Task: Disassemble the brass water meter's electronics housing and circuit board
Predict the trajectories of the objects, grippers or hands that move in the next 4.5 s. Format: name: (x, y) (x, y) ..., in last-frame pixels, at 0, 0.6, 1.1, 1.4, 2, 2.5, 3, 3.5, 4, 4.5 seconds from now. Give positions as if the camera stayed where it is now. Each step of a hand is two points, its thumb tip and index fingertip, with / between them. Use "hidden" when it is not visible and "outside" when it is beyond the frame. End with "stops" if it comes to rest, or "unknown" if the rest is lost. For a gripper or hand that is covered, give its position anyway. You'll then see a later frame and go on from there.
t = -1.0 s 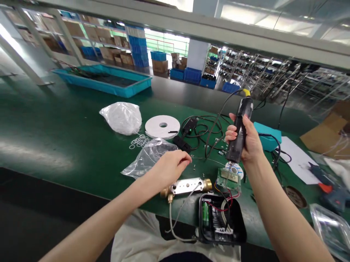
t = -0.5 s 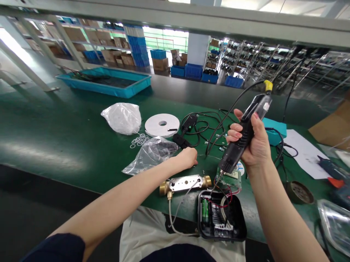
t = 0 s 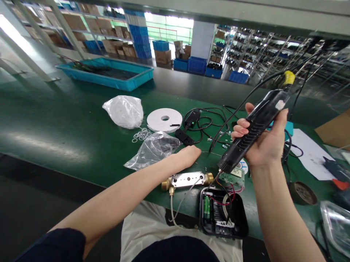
black electric screwdriver: (254, 129) (262, 125) (269, 126) (271, 125) (260, 133) (249, 130) (241, 128) (241, 126) (260, 125) (274, 129)
left hand: (195, 158)/(196, 161) (189, 163)/(195, 163) (191, 169)/(197, 156) (195, 172)/(201, 162) (199, 179)/(203, 168) (198, 187)/(196, 180) (199, 187)/(197, 178) (197, 185)/(198, 179) (193, 174)/(196, 168) (195, 163)/(195, 165)
right hand: (293, 107)/(249, 106) (276, 110)/(257, 110) (262, 119)/(257, 115) (256, 122)/(253, 115) (238, 132)/(238, 125) (238, 134)/(221, 123) (240, 133)/(215, 123) (208, 140)/(211, 135) (230, 129)/(232, 117) (250, 131)/(255, 121)

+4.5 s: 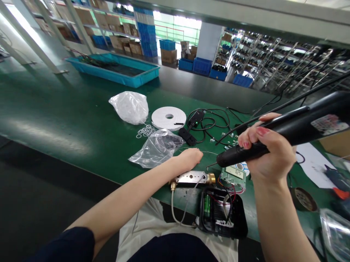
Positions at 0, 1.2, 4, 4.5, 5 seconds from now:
black electric screwdriver: (284, 131) (228, 151) (290, 137) (291, 162) (298, 178)
left hand: (198, 162)/(198, 163) (173, 184)/(173, 184) unknown
right hand: (260, 132)/(266, 122) (210, 154)/(216, 140) (272, 132)/(280, 120) (309, 153)/(323, 138) (301, 172)/(311, 158)

